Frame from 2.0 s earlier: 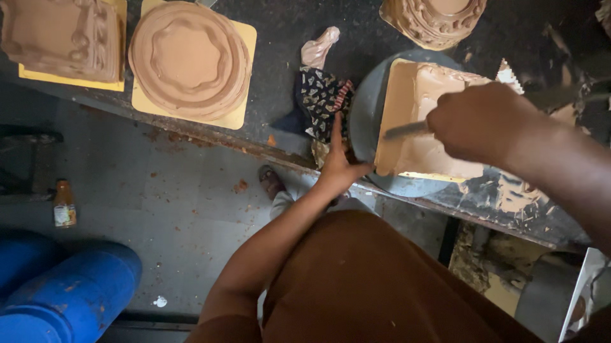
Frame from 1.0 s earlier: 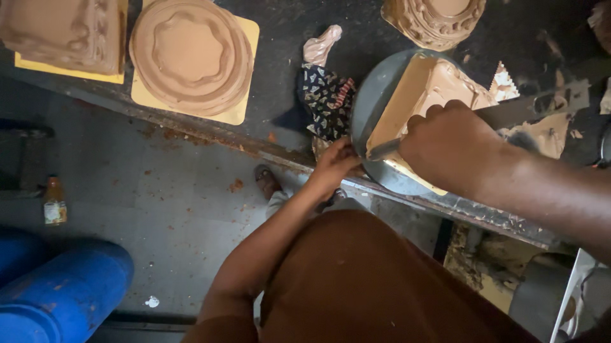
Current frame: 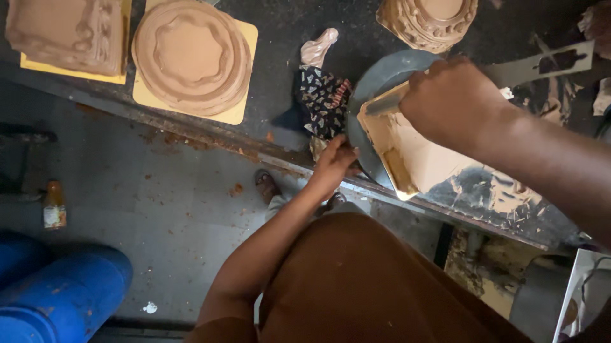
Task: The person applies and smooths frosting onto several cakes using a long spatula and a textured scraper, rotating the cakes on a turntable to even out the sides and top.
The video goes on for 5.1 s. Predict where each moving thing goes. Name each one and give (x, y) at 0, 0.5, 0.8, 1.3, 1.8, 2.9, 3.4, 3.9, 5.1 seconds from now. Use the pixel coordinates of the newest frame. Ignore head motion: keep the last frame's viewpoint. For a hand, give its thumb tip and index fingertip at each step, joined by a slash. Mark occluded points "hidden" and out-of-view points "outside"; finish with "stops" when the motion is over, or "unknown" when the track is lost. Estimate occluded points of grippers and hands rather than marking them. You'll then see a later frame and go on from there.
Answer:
long metal spatula: (487, 78) (491, 107) (496, 86) (485, 133) (532, 68) (454, 202) (419, 172) (499, 151) (488, 72)
large square frosted cake on gold board: (422, 135) (419, 129) (421, 135) (418, 130) (399, 131) (365, 101) (416, 116) (416, 117) (421, 118)
round grey cake turntable: (414, 122) (414, 121) (414, 123) (408, 119) (392, 118) (359, 97) (402, 110) (407, 109) (413, 110)
left hand: (355, 151)/(351, 137) (355, 145)/(351, 132) (356, 150)/(348, 131) (367, 171)/(357, 138) (356, 180)/(346, 152) (338, 171)/(323, 155) (372, 176)/(346, 143) (376, 176)/(362, 147) (374, 178)/(362, 143)
right hand: (428, 106)/(437, 102) (435, 139)/(436, 136) (439, 106)/(434, 97) (442, 161)/(439, 158) (556, 106)/(559, 84) (462, 206)/(453, 207) (433, 199)/(435, 188) (452, 155)/(449, 154) (448, 98)/(440, 85)

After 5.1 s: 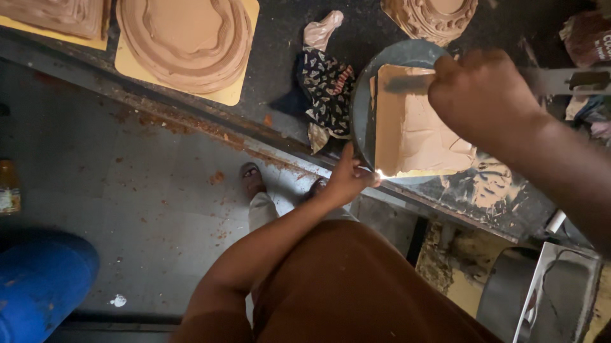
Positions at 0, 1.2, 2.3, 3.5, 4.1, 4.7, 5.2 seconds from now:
long metal spatula: (506, 83) (492, 130) (506, 70) (492, 85) (500, 149) (543, 54) (463, 231)
large square frosted cake on gold board: (424, 121) (426, 118) (432, 121) (425, 121) (428, 119) (444, 124) (541, 145)
round grey cake turntable: (416, 112) (415, 110) (422, 114) (416, 115) (417, 114) (435, 116) (529, 135)
left hand: (375, 178)/(364, 143) (374, 175)/(363, 140) (374, 178)/(362, 136) (370, 176)/(359, 137) (369, 175)/(360, 138) (352, 168)/(349, 150) (339, 172)/(333, 171)
right hand: (464, 105)/(457, 91) (460, 153)/(436, 146) (464, 84)/(462, 79) (463, 103)/(459, 99) (453, 167)/(441, 164) (543, 103)/(545, 97) (458, 235)/(467, 216)

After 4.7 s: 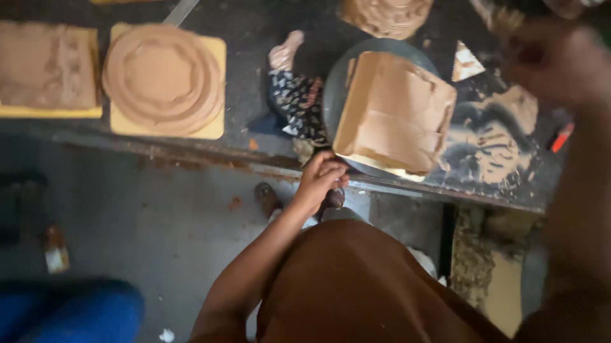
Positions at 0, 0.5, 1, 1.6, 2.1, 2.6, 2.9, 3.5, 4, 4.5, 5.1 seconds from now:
long metal spatula: (496, 21) (475, 213) (451, 181) (412, 196) (507, 144) (464, 114) (408, 170) (421, 176) (595, 186) (479, 202) (496, 173)
large square frosted cake on gold board: (396, 114) (423, 117) (457, 130) (469, 124) (465, 121) (449, 116) (463, 117) (461, 142) stops
round grey cake turntable: (387, 109) (412, 109) (444, 121) (457, 122) (452, 121) (439, 116) (452, 114) (448, 138) stops
left hand: (340, 169)/(335, 153) (328, 176)/(323, 176) (322, 176)/(316, 170) (319, 176)/(310, 172) (318, 179)/(311, 178) (310, 187)/(302, 183) (326, 173)/(319, 166) (345, 189)/(341, 179) (499, 214)/(495, 212) (420, 220)/(426, 206) (457, 213)/(439, 214)
right hand: (508, 70)/(510, 64) (470, 218)/(477, 197) (449, 204)/(452, 198) (425, 207)/(415, 194) (500, 162)/(498, 157) (449, 136)/(451, 132) (421, 192)/(414, 179) (426, 196)/(423, 190) (521, 185)/(525, 185) (463, 204)/(473, 184) (472, 210)/(474, 183)

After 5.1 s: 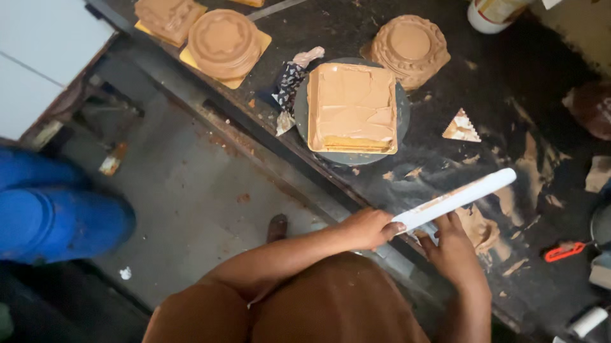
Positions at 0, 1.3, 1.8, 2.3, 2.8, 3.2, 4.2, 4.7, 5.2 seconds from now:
long metal spatula: (451, 202) (430, 187) (445, 194) (492, 199) (447, 186) (518, 203) (474, 245) (453, 268) (441, 255)
large square frosted cake on gold board: (352, 108) (352, 108) (352, 108) (352, 108) (352, 108) (352, 108) (352, 108) (370, 110) (360, 114)
round grey cake turntable: (352, 111) (352, 111) (352, 111) (352, 111) (352, 111) (352, 111) (352, 111) (368, 111) (360, 117)
left hand: (402, 230)/(389, 231) (388, 202)/(385, 201) (396, 211)/(386, 223) (413, 210)/(409, 203) (403, 208)/(399, 220) (426, 214)/(417, 212) (388, 217)/(385, 198) (345, 176)/(344, 175) (332, 180)/(305, 153)
right hand: (421, 235)/(430, 210) (428, 213)/(440, 176) (432, 192)/(509, 177) (482, 248)/(465, 192) (444, 240)/(441, 203) (447, 227)/(451, 225) (458, 268)/(471, 258) (451, 295)/(457, 289) (442, 261)/(438, 251)

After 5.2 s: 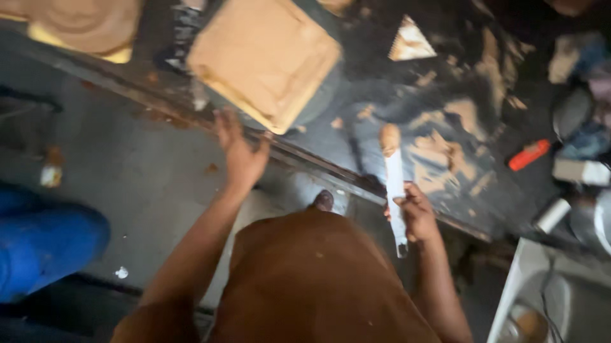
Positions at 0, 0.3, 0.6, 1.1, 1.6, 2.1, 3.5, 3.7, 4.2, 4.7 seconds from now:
long metal spatula: (395, 191) (326, 116) (277, 81) outside (296, 33) outside (288, 53) (294, 43) outside outside
large square frosted cake on gold board: (264, 59) (256, 51) (229, 35) (222, 33) (225, 34) (234, 45) (258, 53) (258, 52) (261, 54) (266, 55)
round grey cake turntable: (267, 61) (265, 54) (240, 41) (231, 36) (233, 38) (242, 47) (264, 57) (263, 55) (266, 57) (270, 58)
left hand: (268, 136)/(226, 109) (276, 138)/(237, 90) (271, 136)/(241, 83) (269, 135)/(241, 81) (263, 132)/(242, 75) (264, 134)/(242, 77) (264, 132)/(245, 72) stops
right hand: (397, 197)/(393, 187) (342, 147)/(335, 133) (294, 115)/(290, 95) (248, 9)/(244, 3) (270, 64)/(275, 62) outside (274, 70)/(276, 66) (267, 82)/(265, 76) (272, 26)/(274, 21) outside

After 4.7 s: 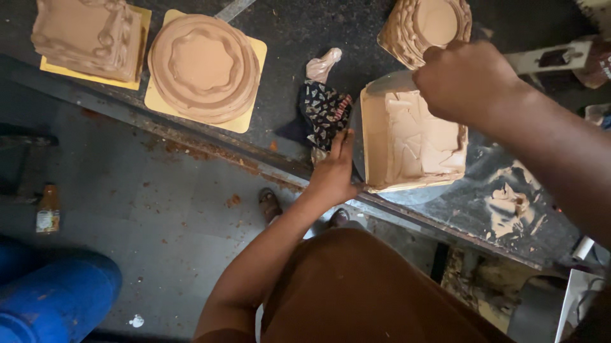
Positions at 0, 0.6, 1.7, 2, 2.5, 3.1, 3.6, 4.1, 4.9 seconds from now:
long metal spatula: (487, 69) (484, 137) (494, 125) (479, 150) (490, 148) outside outside outside outside
large square frosted cake on gold board: (414, 136) (414, 134) (410, 130) (413, 123) (414, 130) (383, 275) stops
round grey cake turntable: (411, 136) (410, 134) (411, 132) (411, 128) (410, 135) (380, 281) stops
left hand: (364, 188)/(349, 130) (365, 186)/(349, 128) (357, 188)/(345, 144) (356, 189)/(349, 156) (351, 185)/(345, 153) outside outside outside outside
right hand: (437, 88)/(435, 85) (441, 162)/(433, 156) (455, 142)/(449, 134) (425, 171)/(419, 164) (450, 177)/(444, 172) outside outside outside outside

